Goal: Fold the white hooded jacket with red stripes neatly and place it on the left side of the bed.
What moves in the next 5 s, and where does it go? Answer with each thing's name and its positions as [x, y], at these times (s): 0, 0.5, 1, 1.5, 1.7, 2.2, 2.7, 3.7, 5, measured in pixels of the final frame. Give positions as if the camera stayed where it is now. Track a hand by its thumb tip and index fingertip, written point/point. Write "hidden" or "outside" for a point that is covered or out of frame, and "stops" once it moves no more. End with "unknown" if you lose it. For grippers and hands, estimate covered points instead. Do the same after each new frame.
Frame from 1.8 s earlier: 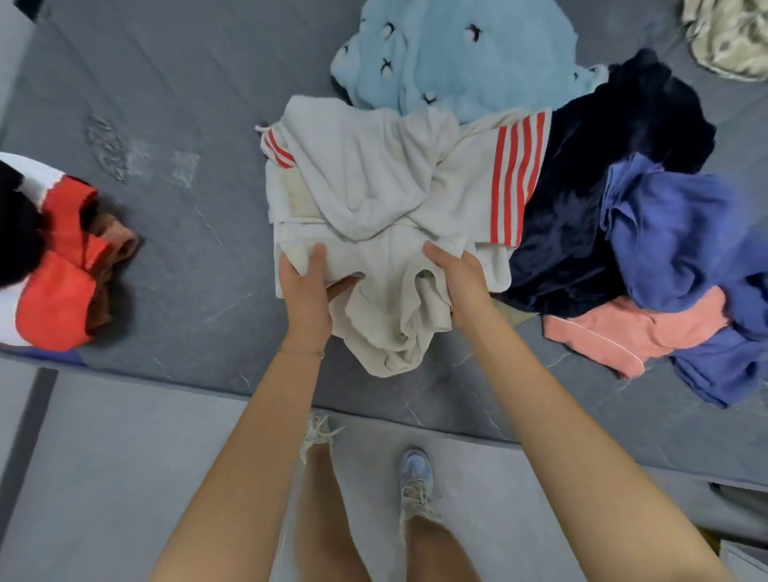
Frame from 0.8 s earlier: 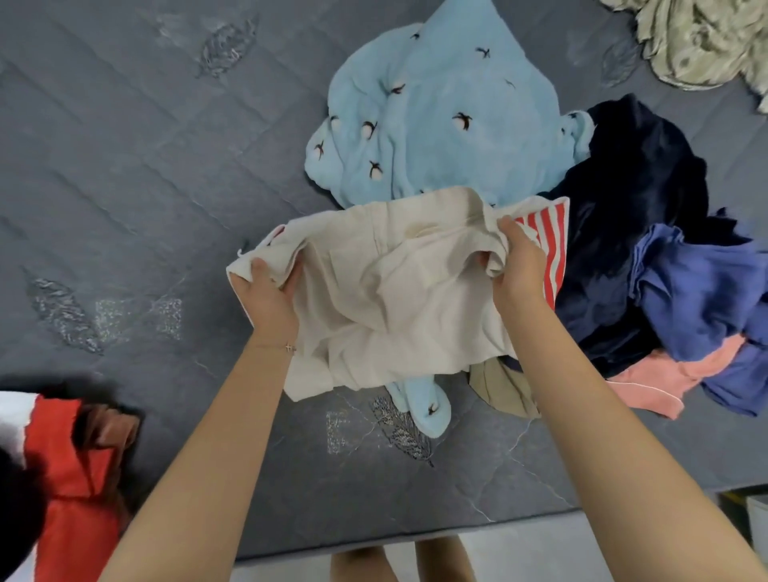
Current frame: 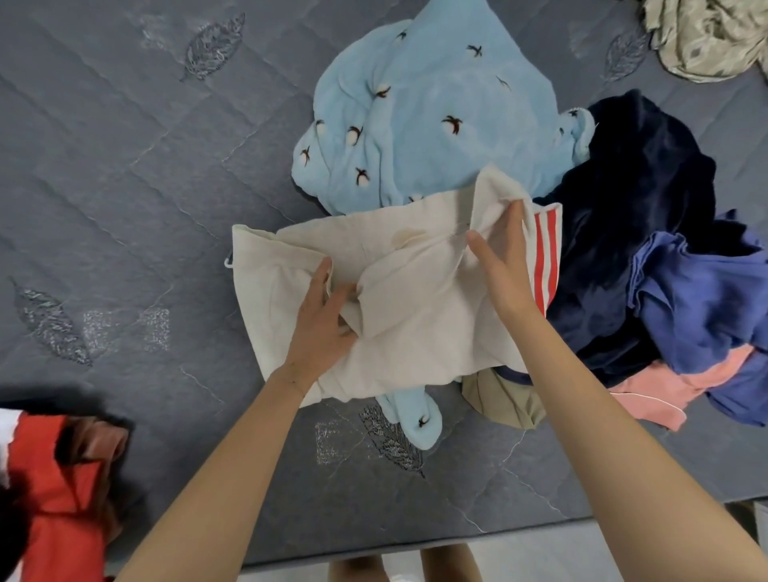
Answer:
white hooded jacket with red stripes: [396, 300] [396, 288] [405, 289] [408, 289] [421, 288] [417, 291] [342, 300] [307, 314] [274, 327]
left hand: [362, 325]/[356, 287] [325, 219]/[312, 231] [391, 261]/[390, 223] [458, 289]/[435, 231] [481, 282]/[448, 221] [370, 281]/[349, 249] [333, 276]/[362, 271] [282, 304]/[228, 277] [224, 335]/[213, 345]
right hand: [466, 232]/[513, 202] [466, 222]/[514, 196] [497, 242]/[553, 206] [506, 258]/[518, 248] [538, 252]/[541, 247] [531, 245]/[522, 240] [363, 247]/[357, 250] [305, 307]/[316, 263] [295, 276]/[323, 294]

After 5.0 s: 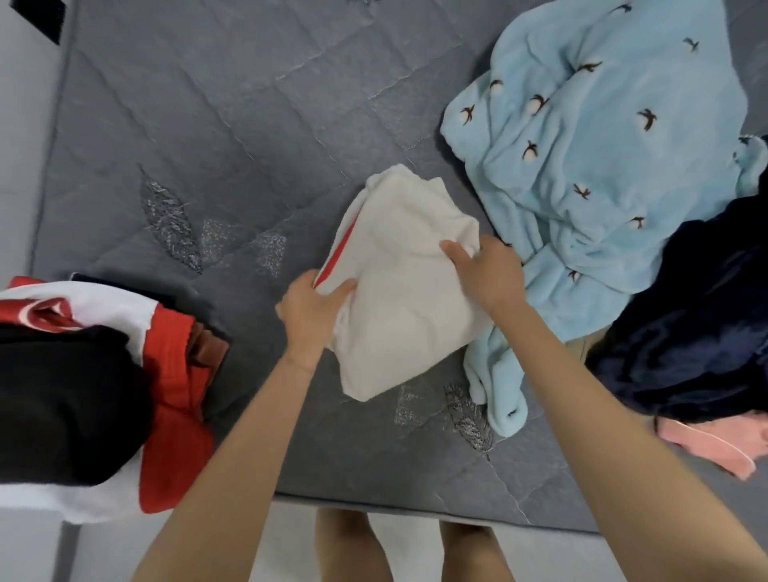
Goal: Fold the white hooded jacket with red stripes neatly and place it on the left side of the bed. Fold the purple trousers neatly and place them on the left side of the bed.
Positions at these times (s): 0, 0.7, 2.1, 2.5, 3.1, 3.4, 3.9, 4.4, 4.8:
white hooded jacket with red stripes: [402, 282] [359, 289] [323, 398] [329, 387] [323, 418] [331, 420] stops
left hand: [354, 278]/[340, 285] [299, 283]/[279, 285] [242, 397]/[245, 398] [254, 394]/[250, 387] [290, 455]/[265, 395] [367, 509]/[346, 425] outside outside outside
right hand: [446, 238]/[466, 263] [412, 285]/[462, 285] [377, 432]/[396, 417] [382, 421]/[404, 414] [379, 463]/[432, 422] [459, 535]/[520, 467] outside outside outside

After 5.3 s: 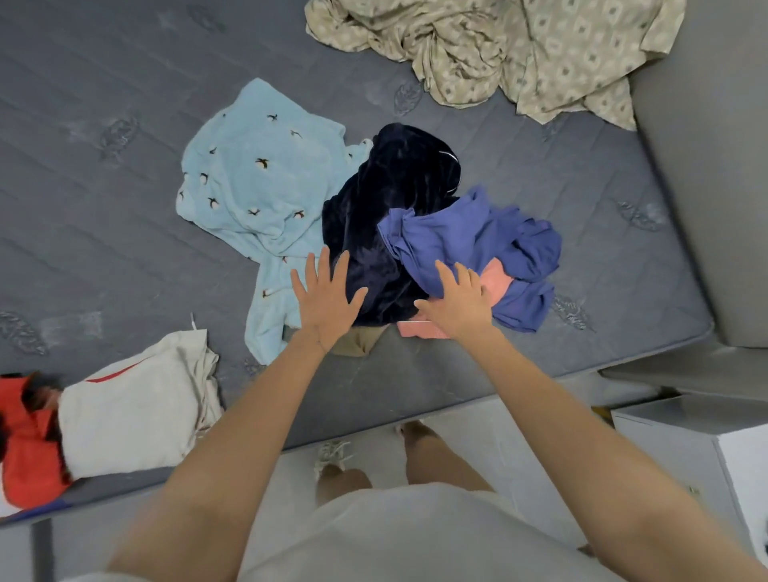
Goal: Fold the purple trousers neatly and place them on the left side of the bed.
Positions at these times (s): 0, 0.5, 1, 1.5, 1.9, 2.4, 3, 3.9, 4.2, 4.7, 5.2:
purple trousers: [444, 242] [444, 242] [447, 247] [376, 277] [265, 294] [135, 290] [172, 286] [133, 364] [193, 354] [224, 349] [183, 327]
left hand: [363, 285]/[341, 250] [425, 237]/[411, 210] [427, 229]/[428, 234] [347, 229]/[349, 235] [124, 244]/[135, 254] outside outside outside [100, 346]/[92, 362] [245, 346]/[245, 327] [189, 288]/[203, 278]
right hand: [417, 298]/[440, 259] [451, 259]/[466, 222] [446, 250]/[443, 203] [371, 250]/[405, 248] [238, 281]/[279, 286] [111, 239]/[159, 262] [159, 223]/[193, 250] [116, 336]/[119, 356] [201, 340]/[198, 349] [265, 335]/[281, 330] [209, 287]/[195, 292]

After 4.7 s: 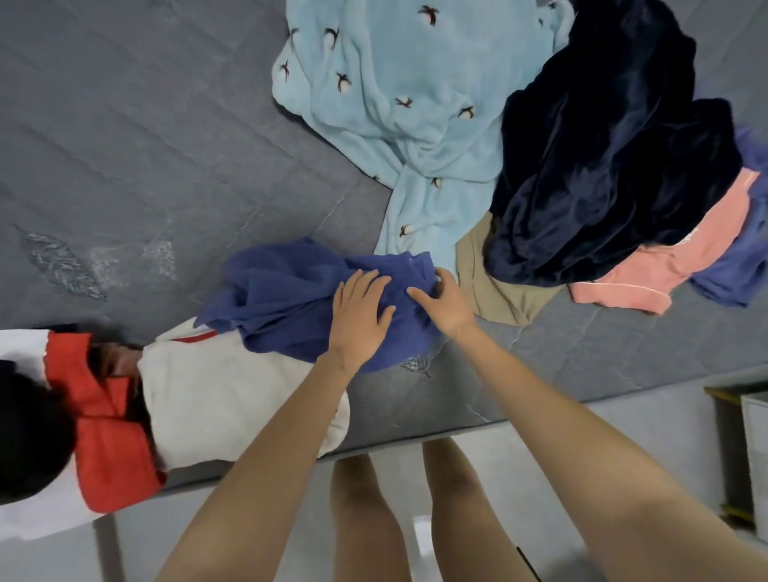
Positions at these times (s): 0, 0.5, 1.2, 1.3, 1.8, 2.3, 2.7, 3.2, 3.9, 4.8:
purple trousers: [330, 302] [313, 275] hidden hidden hidden hidden hidden hidden hidden [449, 421]
left hand: [387, 305]/[383, 278] [379, 212]/[379, 198] unknown
right hand: [409, 290]/[426, 285] [402, 213]/[381, 220] unknown

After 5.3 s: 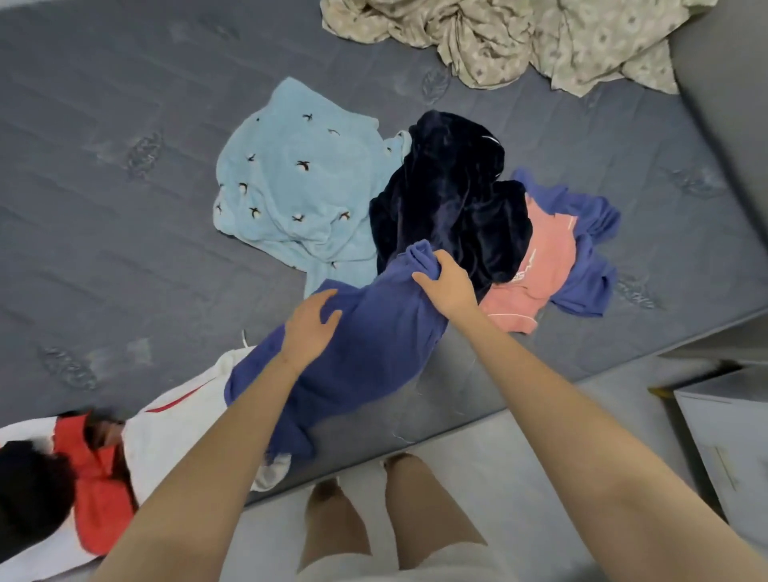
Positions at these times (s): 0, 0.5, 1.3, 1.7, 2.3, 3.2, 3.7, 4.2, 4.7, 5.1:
purple trousers: [354, 348] [374, 330] [375, 327] [360, 332] [351, 336] [323, 344] [324, 352] [321, 356] [331, 347] [340, 342]
left hand: [337, 313]/[336, 294] [368, 305]/[356, 282] [291, 377]/[275, 365] [277, 372]/[274, 379] [248, 367]/[252, 376] [217, 382]/[217, 392] [194, 422]/[190, 420] [181, 434]/[176, 431] [247, 405]/[241, 387] [292, 384]/[288, 378]
right hand: [417, 272]/[424, 267] [426, 282]/[439, 240] [327, 362]/[319, 325] [293, 377]/[307, 380] [321, 332]/[326, 349] [256, 356]/[249, 361] [269, 407]/[274, 384] [278, 397]/[283, 376] [308, 381]/[318, 353] [305, 366]/[309, 368]

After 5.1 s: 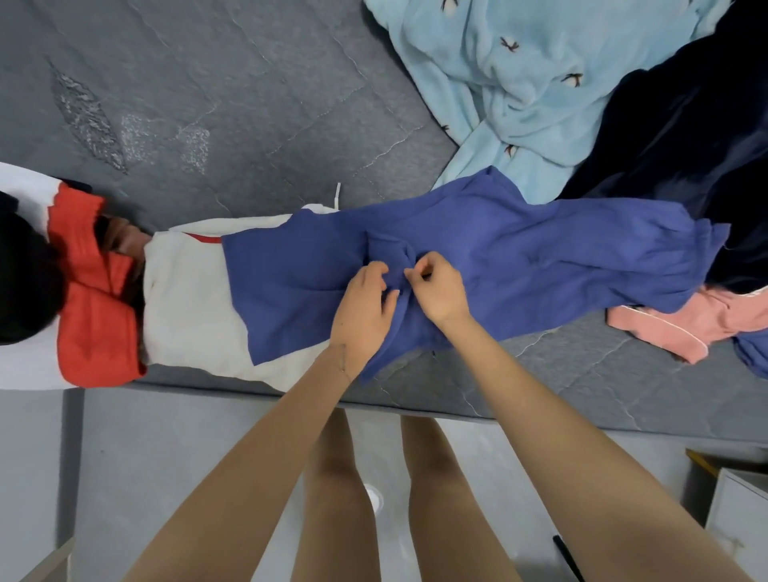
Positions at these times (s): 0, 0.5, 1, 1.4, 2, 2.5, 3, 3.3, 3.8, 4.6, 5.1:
purple trousers: [474, 264] [482, 263] [480, 258] [467, 263] [451, 269] [438, 256] [462, 257] [462, 260] [462, 260] [493, 260] [605, 263]
left hand: [391, 289]/[388, 278] [392, 282]/[392, 282] [363, 270]/[357, 271] [300, 257]/[302, 269] [261, 288]/[253, 295] [197, 241]/[213, 237] [287, 248]/[285, 216] [383, 254]/[382, 220] [534, 268]/[547, 222] [619, 275]/[620, 232] outside
right hand: [410, 271]/[417, 277] [406, 255]/[412, 241] [388, 274]/[372, 257] [340, 268]/[357, 272] [327, 225]/[335, 235] [312, 202]/[317, 209] [356, 218]/[368, 195] [435, 233]/[455, 191] [602, 235]/[638, 194] [691, 255]/[700, 277] outside

